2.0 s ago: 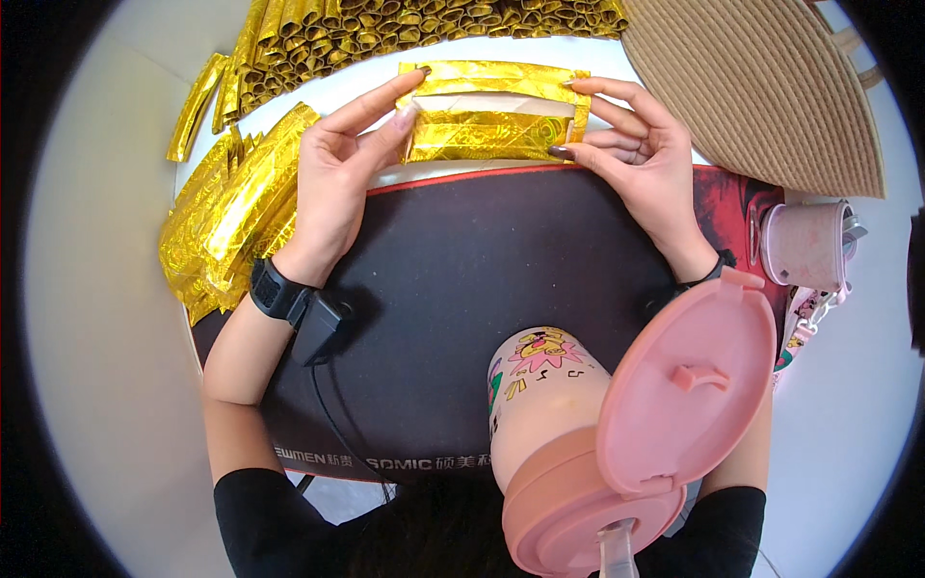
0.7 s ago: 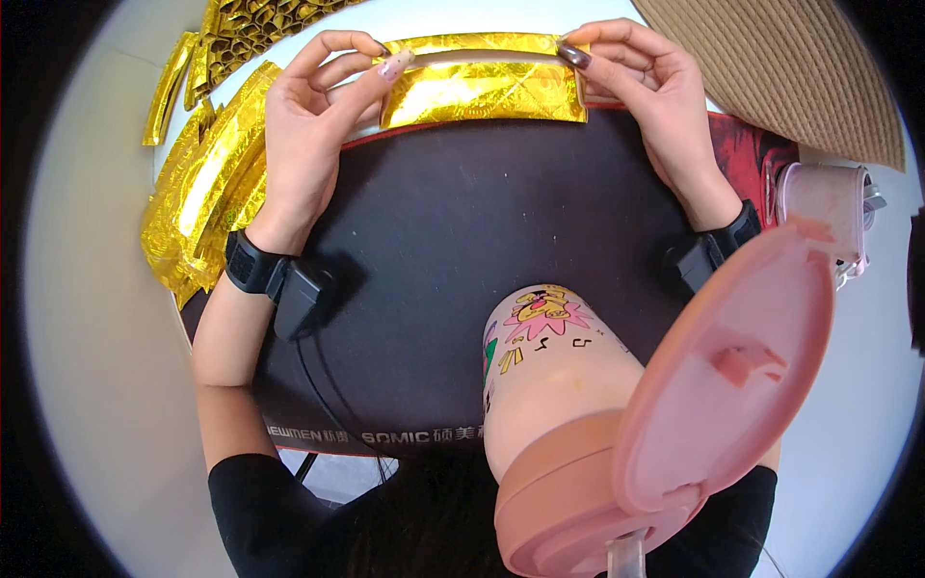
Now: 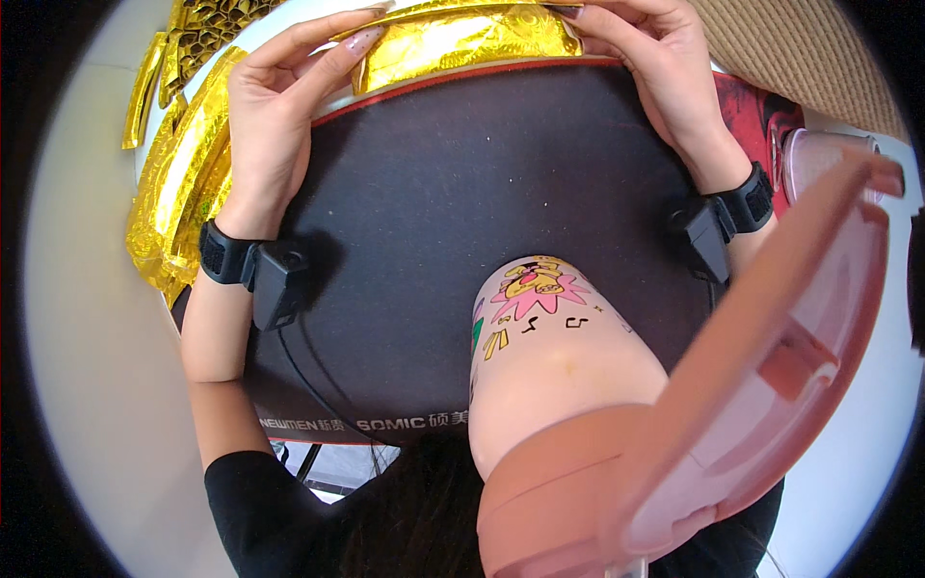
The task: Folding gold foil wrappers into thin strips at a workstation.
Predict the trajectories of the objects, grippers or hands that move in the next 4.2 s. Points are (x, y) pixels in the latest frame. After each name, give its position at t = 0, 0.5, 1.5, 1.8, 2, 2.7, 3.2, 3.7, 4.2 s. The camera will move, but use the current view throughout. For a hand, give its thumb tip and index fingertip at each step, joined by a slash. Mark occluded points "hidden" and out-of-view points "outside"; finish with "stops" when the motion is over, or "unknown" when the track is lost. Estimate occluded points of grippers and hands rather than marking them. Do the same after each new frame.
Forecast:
gold foil wrapper: (465, 38) (460, 38) (471, 61) (476, 55) (467, 60) (472, 61) (470, 77) (451, 99) (456, 99)
left hand: (364, 41)/(371, 13) (365, 60)/(374, 29) (400, 90)/(411, 59) (418, 98)/(432, 44) (411, 100)/(429, 46) (466, 76)/(474, 50) (454, 41)/(493, 65) (474, 50)/(509, 26) (483, 60)/(509, 26)
right hand: (577, 20)/outside (560, 27)/(541, 2) (550, 46)/(527, 22) (547, 46)/(523, 10) (538, 52)/(516, 17) (533, 50)/(513, 33) (552, 54)/(553, 21) (547, 42)/(538, 36) (553, 37)/(538, 31)

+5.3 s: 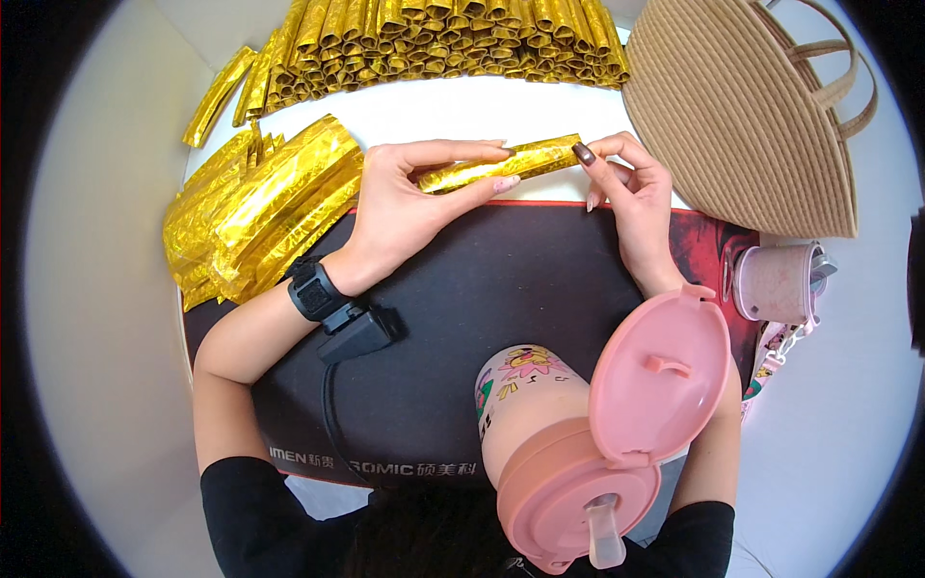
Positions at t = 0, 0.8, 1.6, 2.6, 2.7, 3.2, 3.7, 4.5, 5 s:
gold foil wrapper: (502, 165) (504, 168) (469, 208) (519, 201) (515, 202) (473, 222) (474, 226) (495, 211) (494, 212)
left hand: (495, 185)/(502, 155) (497, 185)/(502, 147) (482, 134)/(516, 126) (532, 203)/(546, 175) (527, 209)/(541, 184) (509, 178)/(538, 184) (514, 177)/(542, 183) (528, 224)/(526, 213) (527, 229)/(526, 211)
right hand: (581, 158)/(579, 160) (573, 170)/(564, 154) (545, 198)/(535, 177) (550, 192)/(541, 170) (546, 197)/(537, 175) (548, 193)/(543, 167) (543, 193)/(542, 180) (543, 199)/(553, 183) (539, 201)/(538, 190)

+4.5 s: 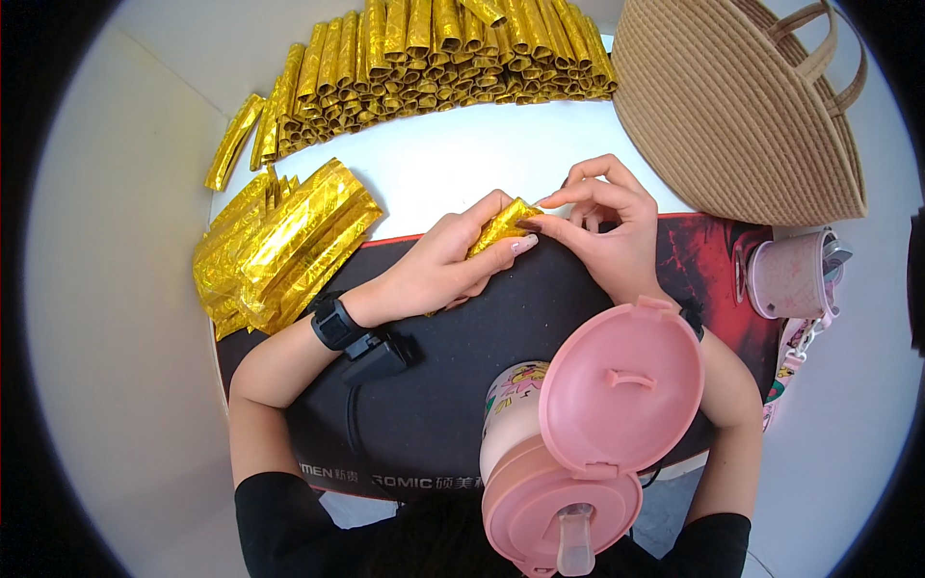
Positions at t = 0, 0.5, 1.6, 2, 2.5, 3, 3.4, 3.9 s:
gold foil wrapper: (493, 236) (493, 236) (446, 82) outside hidden hidden hidden hidden
pink flip-lid water bottle: (542, 448) (542, 448) (542, 448) (542, 448) (542, 448) (537, 440) (524, 430) (519, 418)
left hand: (524, 245)/(523, 234) (524, 250)/(524, 232) (447, 117)/(443, 97) (367, 7)/outside (445, 131)/(469, 101) (333, 286)/(377, 215) outside/(470, 521) (515, 498)/(531, 508)
right hand: (538, 220)/(545, 203) (535, 222)/(533, 211) (586, 173)/(588, 156) (545, 186)/(547, 163) (535, 193)/(525, 187) (505, 241)/(497, 237) stops

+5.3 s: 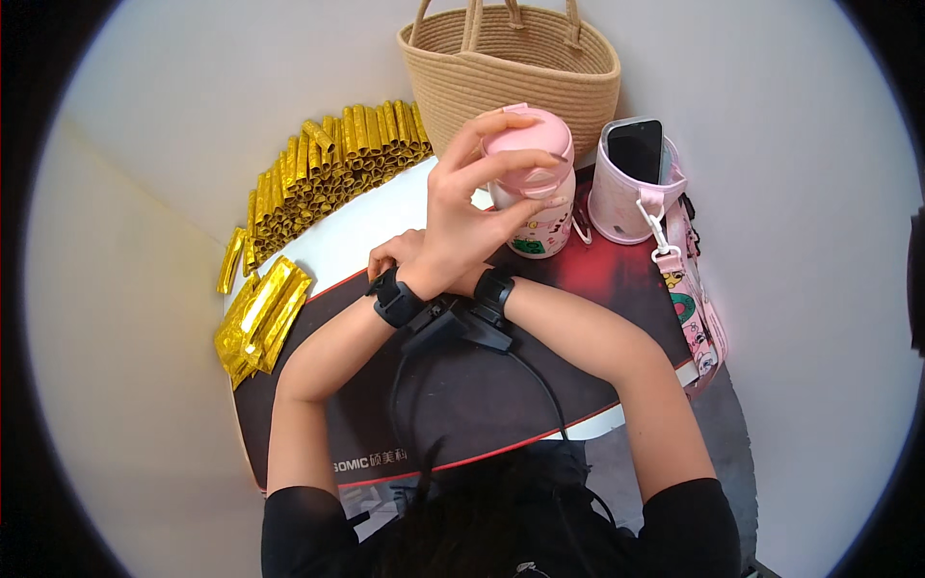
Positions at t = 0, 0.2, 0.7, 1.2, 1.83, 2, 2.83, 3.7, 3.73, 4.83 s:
left hand: (545, 199)/(555, 164) (568, 198)/(574, 157) unknown
right hand: (389, 284)/(376, 276) (392, 279)/(381, 275) (394, 278)/(391, 278) (389, 271)/(387, 270) (402, 285)/(395, 283) (407, 279)/(401, 278) (403, 280)/(400, 279) (401, 286)/(394, 284) (401, 286)/(394, 284) (407, 271)/(400, 270)

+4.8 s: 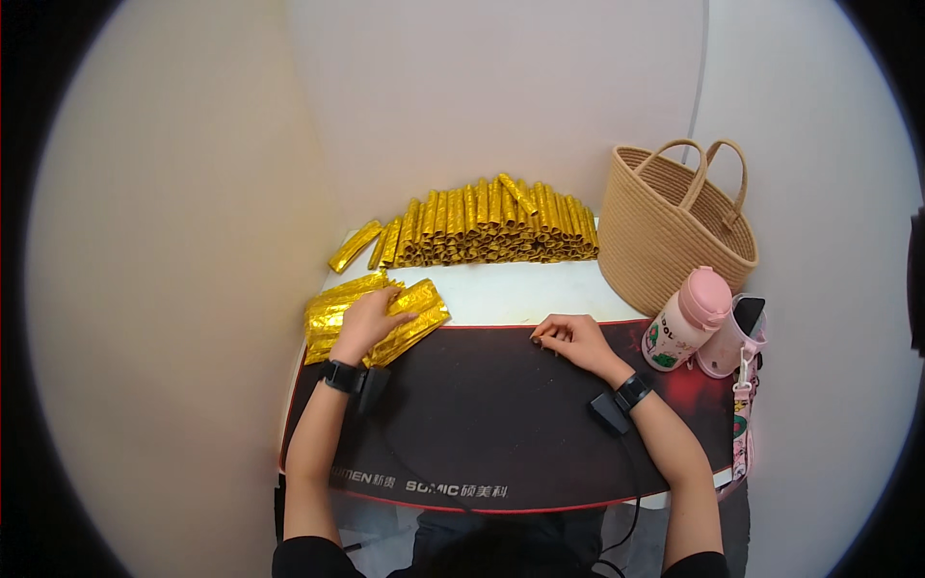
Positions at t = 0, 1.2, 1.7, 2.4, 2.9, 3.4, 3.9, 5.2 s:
gold foil wrapper: (400, 309) (515, 336) (529, 359) (528, 342) (512, 324) (526, 332) (520, 377) (516, 348)
left hand: (415, 316)/(398, 292) (505, 320)/(524, 331) (534, 368)/(535, 328) (511, 331)/(509, 324) (492, 316)/(492, 312) (509, 334)/(511, 319) (517, 340)/(524, 326) (489, 316)/(496, 306)
right hand: (543, 340)/(536, 337) (575, 315)/(568, 279) (548, 341)/(547, 305) (563, 324)/(560, 314) (562, 341)/(552, 315) (567, 320)/(568, 303) (551, 338)/(546, 328) (536, 373)/(518, 358)

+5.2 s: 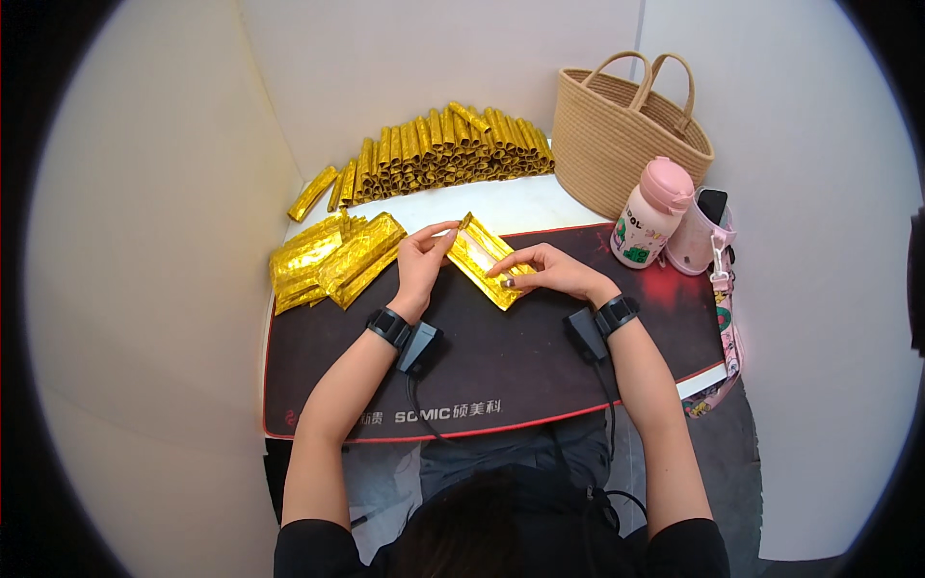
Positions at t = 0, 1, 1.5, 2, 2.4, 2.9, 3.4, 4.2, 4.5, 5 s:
gold foil wrapper: (488, 262) (503, 233) (496, 229) (503, 241) (506, 245) (507, 246) (507, 250) (503, 250) (507, 249) (495, 257)
left hand: (457, 233)/(463, 224) (468, 240)/(466, 217) (456, 230)/(456, 214) (461, 238)/(465, 228) (470, 241)/(471, 230) (470, 244)/(473, 230) (471, 249)/(475, 244) (481, 256)/(483, 244) (485, 259)/(487, 249) (497, 266)/(496, 248)
right hand: (512, 282)/(491, 270) (536, 230)/(551, 222) (534, 231)/(535, 211) (545, 228)/(535, 220) (541, 230)/(534, 217) (546, 234)/(537, 223) (539, 243)/(535, 235) (536, 244)/(530, 236) (536, 247)/(530, 235) (525, 253)/(518, 239)

